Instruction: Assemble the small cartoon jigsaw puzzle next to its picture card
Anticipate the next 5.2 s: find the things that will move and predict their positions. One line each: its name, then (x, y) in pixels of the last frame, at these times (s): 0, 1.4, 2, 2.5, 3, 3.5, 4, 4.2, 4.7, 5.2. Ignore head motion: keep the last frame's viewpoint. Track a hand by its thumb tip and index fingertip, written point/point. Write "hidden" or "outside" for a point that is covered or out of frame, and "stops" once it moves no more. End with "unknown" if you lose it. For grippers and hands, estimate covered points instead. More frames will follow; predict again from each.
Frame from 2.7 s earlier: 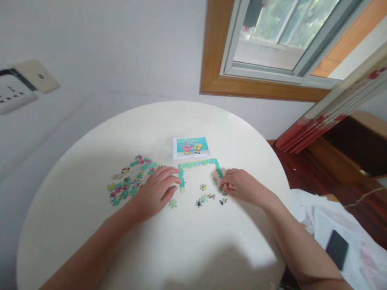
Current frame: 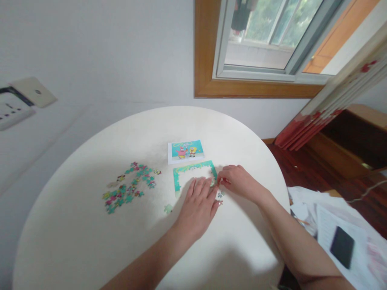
left hand: (219, 201)/(218, 187) (210, 198)/(212, 187) (210, 199)/(212, 187) (210, 199)/(212, 187) (210, 199)/(212, 188) (210, 198)/(213, 189) (211, 200)/(215, 188) (211, 201)/(216, 189) (212, 202)/(217, 191) (215, 202)/(220, 190)
right hand: (224, 181)/(219, 183) (218, 186)/(215, 182) (218, 185)/(214, 183) (218, 186)/(215, 183) (216, 186)/(214, 184) (218, 189)/(215, 183) (221, 184)/(216, 183) stops

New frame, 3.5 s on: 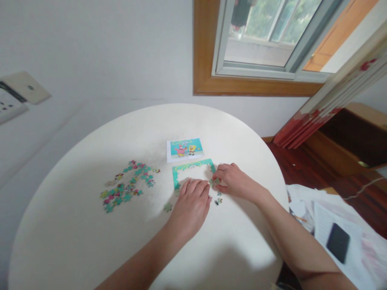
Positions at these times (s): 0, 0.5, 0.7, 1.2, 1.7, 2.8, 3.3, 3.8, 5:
left hand: (210, 196)/(212, 187) (211, 198)/(214, 186) (211, 199)/(215, 188) (212, 200)/(216, 189) (215, 200)/(219, 188) (214, 201)/(218, 190) (214, 201)/(217, 190) (202, 191)/(206, 186) (172, 191)/(180, 187)
right hand: (217, 187)/(214, 181) (220, 182)/(215, 181) (222, 181)/(219, 180) (223, 179)/(220, 180) (222, 180)/(219, 180) (219, 183)/(215, 180) (219, 184)/(214, 180) (225, 180)/(218, 183) (203, 207)/(201, 199)

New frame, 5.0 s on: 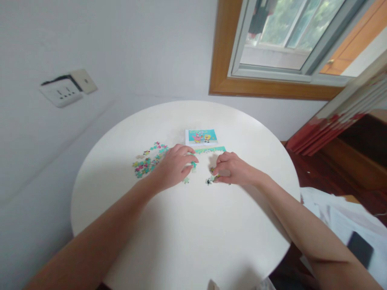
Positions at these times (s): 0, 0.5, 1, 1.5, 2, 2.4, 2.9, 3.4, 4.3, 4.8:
pale green puzzle piece: (186, 180) (185, 181) (206, 175) stops
left hand: (190, 165)/(197, 163) (182, 181)/(183, 178) (203, 178)/(200, 176) (203, 175)/(204, 173) (193, 163)/(200, 162) (190, 161)/(197, 160) (191, 163)/(198, 157) (191, 164)/(198, 157) (193, 164)/(199, 157) (200, 174)/(204, 172)
right hand: (216, 182)/(214, 176) (217, 179)/(214, 177) (225, 162)/(218, 163) (215, 169)/(210, 168) (219, 162)/(217, 164) (216, 171)/(212, 168) (216, 167)/(211, 165) (213, 181)/(208, 176) (214, 170)/(208, 169) (224, 163)/(217, 163)

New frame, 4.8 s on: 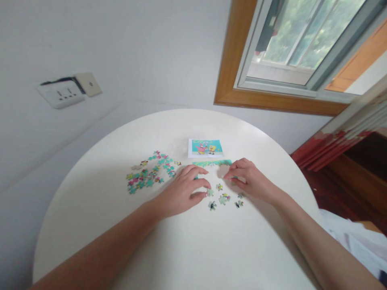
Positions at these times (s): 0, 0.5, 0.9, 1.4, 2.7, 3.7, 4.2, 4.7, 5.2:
yellow puzzle piece: (219, 187) (216, 185) (212, 184) (210, 185) (209, 185) (209, 185) (209, 185) (212, 185) (214, 186)
pink and yellow puzzle piece: (226, 197) (226, 197) hidden hidden (225, 195) (221, 178) (220, 179) (220, 179) (217, 179)
left hand: (204, 193)/(209, 191) (204, 196)/(210, 197) (201, 182)/(205, 184) (201, 180)/(206, 180) (192, 176)/(205, 174) (195, 176)/(206, 175) (196, 180)/(205, 184) (196, 183)/(211, 188) (197, 181)/(211, 182)
right hand: (233, 180)/(224, 180) (222, 187)/(215, 185) (215, 188)/(216, 183) (214, 189)/(211, 184) (231, 198)/(225, 196) (222, 183)/(224, 183) (220, 182)/(223, 177) (221, 181)/(220, 179) (216, 180)/(215, 176)

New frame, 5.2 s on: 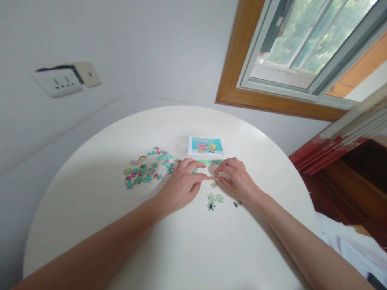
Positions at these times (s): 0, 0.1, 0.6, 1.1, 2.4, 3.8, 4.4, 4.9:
pink and yellow puzzle piece: (216, 178) (209, 182) (207, 185) (208, 185) (208, 183) stops
left hand: (197, 179)/(210, 181) (193, 172)/(205, 173) (203, 184)/(206, 181) (205, 187)/(206, 183) (204, 185)/(206, 183) (193, 181)/(204, 185) (190, 175)/(200, 179) (192, 176)/(201, 180)
right hand: (215, 178)/(214, 174) (211, 183)/(210, 178) (218, 189)/(215, 180) (218, 187)/(215, 183) (219, 188)/(213, 187) (238, 181)/(232, 183) (218, 212)/(219, 207) (216, 213)/(213, 209)

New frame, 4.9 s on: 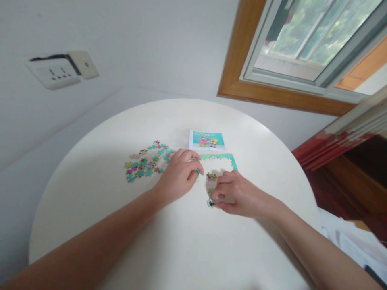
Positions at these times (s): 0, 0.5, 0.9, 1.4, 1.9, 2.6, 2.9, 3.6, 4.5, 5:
green and black puzzle piece: (211, 202) (212, 207) (216, 205) (223, 178) (223, 177) stops
teal patterned puzzle piece: (241, 189) (241, 189) (241, 189) (241, 189) (241, 189) (241, 189) (241, 189) (232, 187) (226, 184) (224, 184)
left hand: (192, 170)/(202, 175) (193, 170)/(203, 175) (193, 170)/(203, 175) (205, 178)/(211, 175) (208, 180)/(210, 176) stops
right hand: (217, 206)/(214, 203) (215, 214)/(215, 203) (221, 211)/(217, 206) (225, 183)/(224, 178) (227, 180)/(226, 176) (232, 174)/(227, 171) (251, 185)/(242, 186) (237, 188)/(238, 190) (229, 186)/(228, 185) (226, 186)/(224, 185)

